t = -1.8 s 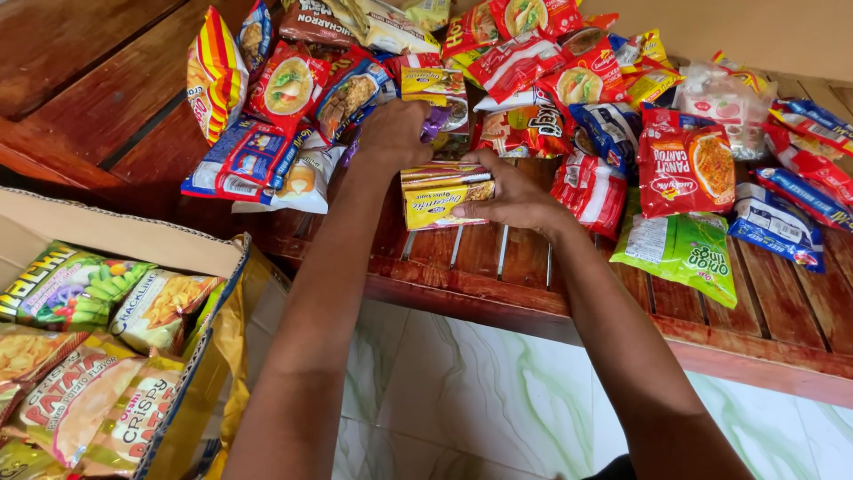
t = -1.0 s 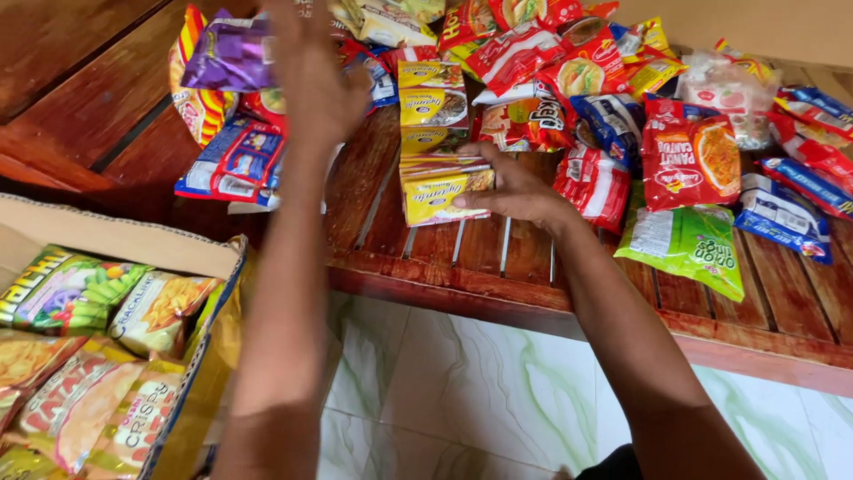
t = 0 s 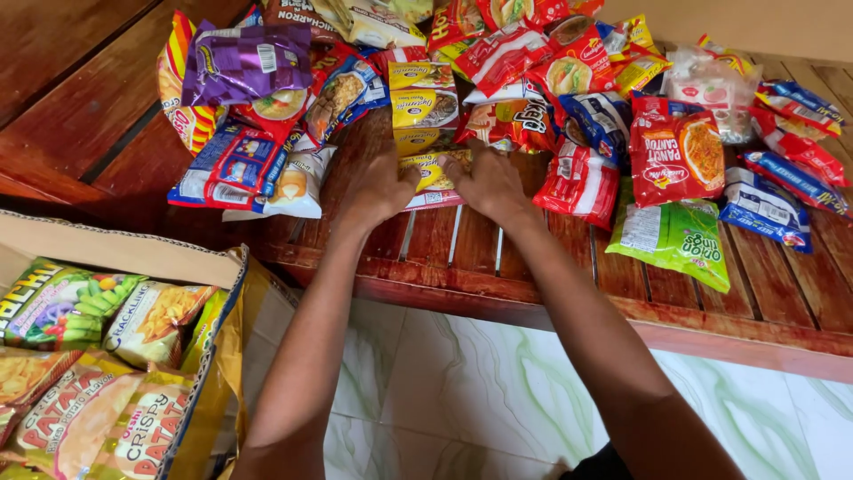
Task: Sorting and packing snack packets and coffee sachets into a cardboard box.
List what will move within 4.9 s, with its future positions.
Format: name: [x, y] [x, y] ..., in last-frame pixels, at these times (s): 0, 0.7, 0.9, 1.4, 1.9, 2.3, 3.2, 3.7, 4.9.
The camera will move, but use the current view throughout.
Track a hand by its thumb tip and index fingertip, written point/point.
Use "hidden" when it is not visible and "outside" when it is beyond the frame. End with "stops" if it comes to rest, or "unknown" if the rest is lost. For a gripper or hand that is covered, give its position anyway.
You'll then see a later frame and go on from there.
left hand: [419, 171]/[405, 162] [421, 180]/[362, 119] [430, 180]/[386, 87] [432, 206]/[421, 115] [430, 195]/[412, 118] [432, 198]/[413, 122] [434, 198]/[428, 143] [430, 203]/[423, 148] [424, 198]/[420, 151]
right hand: [439, 158]/[470, 142] [441, 174]/[464, 112] [440, 169]/[455, 100] [444, 207]/[448, 111] [445, 196]/[453, 118] [426, 184]/[421, 118] [440, 189]/[445, 155] [445, 206]/[445, 151] [439, 188]/[438, 156]

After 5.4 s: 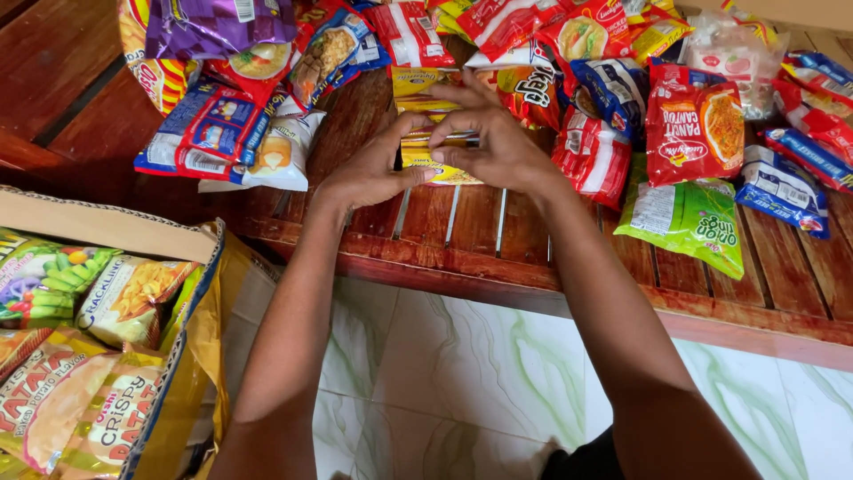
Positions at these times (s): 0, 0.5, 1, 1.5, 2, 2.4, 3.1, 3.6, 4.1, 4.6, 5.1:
left hand: [432, 177]/[430, 126] [432, 179]/[431, 122] [435, 183]/[432, 122] [435, 179]/[430, 122] [434, 180]/[431, 124] [436, 179]/[431, 124] [434, 178]/[430, 131] [432, 183]/[432, 119] [430, 184]/[413, 98] [444, 164]/[408, 86] [444, 125]/[406, 95]
right hand: [436, 167]/[435, 151] [437, 169]/[433, 150] [438, 164]/[435, 151] [444, 162]/[444, 149] [468, 167]/[468, 152] [477, 165]/[479, 152] [483, 153]/[496, 141] [467, 185]/[465, 96] [463, 179]/[464, 116] [457, 151]/[467, 105] [460, 120]/[477, 99]

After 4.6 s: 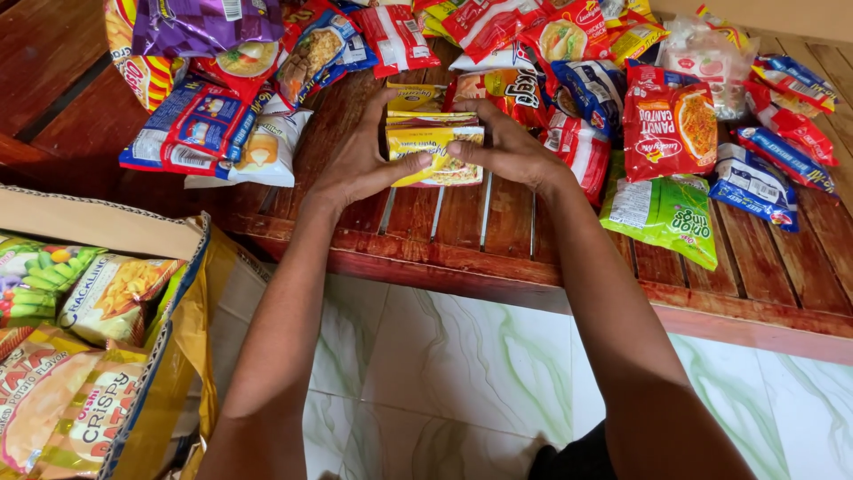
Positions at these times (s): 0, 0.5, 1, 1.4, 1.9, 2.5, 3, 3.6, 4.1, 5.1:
bundle of yellow oyster sauce sachets: [435, 145] [434, 138] [435, 147] [436, 150] [439, 152] [441, 172] [441, 177] [423, 153] [425, 152] [437, 132]
left hand: [432, 165]/[395, 88] [432, 127]/[393, 98] [433, 154]/[396, 102] [435, 173]/[371, 86] [433, 186]/[403, 58] [431, 199]/[404, 108] [426, 150]/[410, 115] [401, 102]/[389, 107] [401, 105]/[394, 110] [378, 90]/[371, 82]
right hand: [445, 152]/[455, 107] [447, 121]/[465, 101] [447, 146]/[465, 98] [449, 161]/[471, 85] [447, 179]/[459, 81] [468, 187]/[481, 99] [466, 224]/[450, 153] [450, 198]/[439, 131] [440, 189]/[445, 122] [435, 162]/[467, 78]

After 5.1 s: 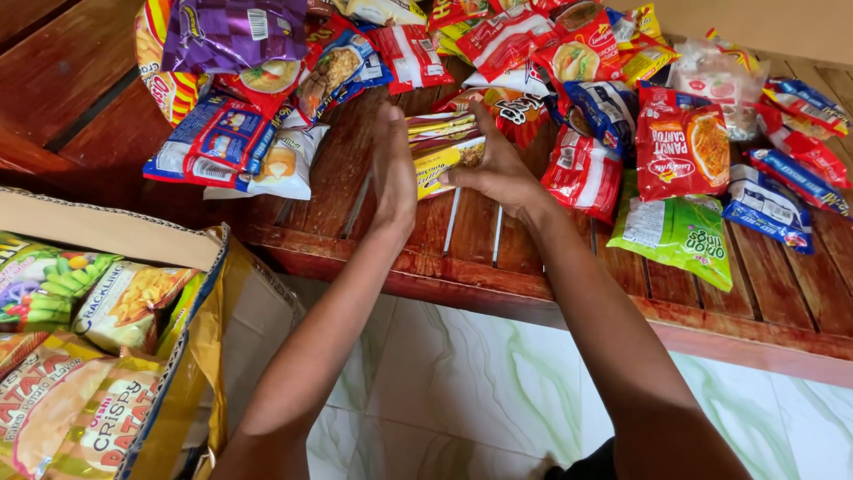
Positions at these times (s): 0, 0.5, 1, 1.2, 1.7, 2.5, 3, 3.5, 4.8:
bundle of yellow oyster sauce sachets: [443, 152] [443, 162] [442, 156] [442, 157] [437, 156] [435, 149] [426, 154] [423, 158] [438, 154]
left hand: [386, 113]/[379, 104] [412, 117]/[392, 93] [420, 125]/[400, 106] [418, 125]/[406, 109] [434, 154]/[403, 99] [426, 189]/[396, 107] [431, 195]/[397, 111] [427, 197]/[405, 118] [421, 203]/[398, 128]
right hand: [441, 181]/[472, 100] [452, 172]/[469, 110] [478, 103]/[491, 100] [480, 108]/[480, 99] [442, 198]/[463, 107] [439, 187]/[475, 88] [372, 188]/[399, 117] [404, 162]/[438, 106] [456, 193]/[468, 122]

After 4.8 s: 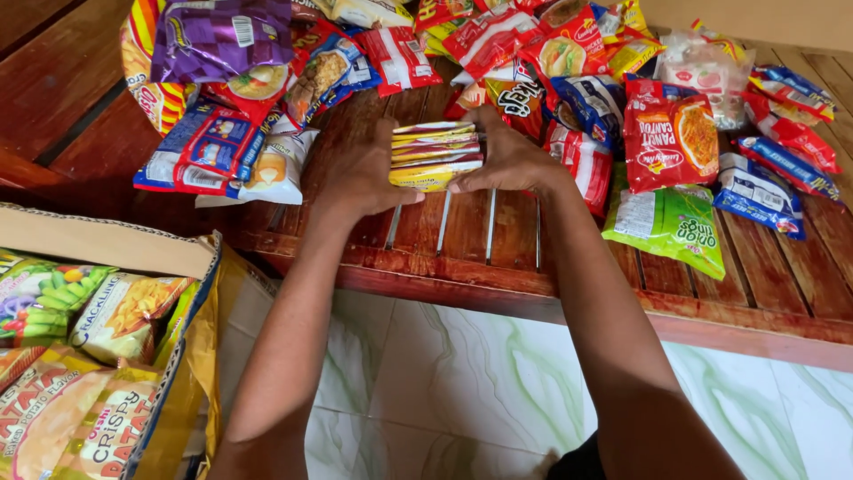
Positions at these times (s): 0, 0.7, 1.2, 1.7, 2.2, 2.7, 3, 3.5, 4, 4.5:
left hand: [418, 204]/[394, 130] [425, 171]/[403, 129] [422, 146]/[395, 160] [433, 184]/[408, 101] [450, 196]/[407, 105] [450, 194]/[402, 109] [448, 190]/[405, 116] [443, 199]/[406, 121] [440, 200]/[406, 110] [435, 198]/[406, 119]
right hand: [453, 193]/[463, 122] [445, 185]/[468, 129] [460, 136]/[482, 110] [463, 176]/[458, 107] [452, 197]/[469, 88] [443, 199]/[463, 100] [442, 220]/[425, 94] [450, 205]/[424, 106] [435, 217]/[412, 117] [453, 192]/[435, 102]

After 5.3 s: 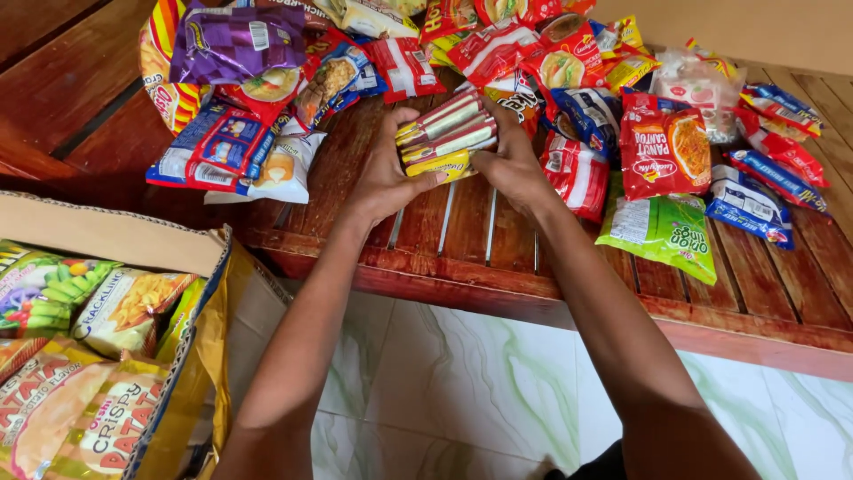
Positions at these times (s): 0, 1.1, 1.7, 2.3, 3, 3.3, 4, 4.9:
bundle of yellow oyster sauce sachets: [446, 136] [439, 161] [437, 175] [436, 158] [445, 154] [449, 148] [450, 144] [440, 145]
left hand: [449, 178]/[422, 117] [447, 222]/[429, 124] [465, 185]/[420, 116] [459, 190]/[429, 136] [463, 189]/[419, 100] [471, 191]/[420, 95] [473, 185]/[427, 96] [447, 155]/[408, 102]
right hand: [473, 162]/[482, 98] [471, 155]/[447, 103] [391, 158]/[419, 99] [408, 159]/[428, 59] [430, 176]/[428, 141] [431, 170]/[431, 134] [431, 165]/[431, 138] [425, 155]/[475, 124]

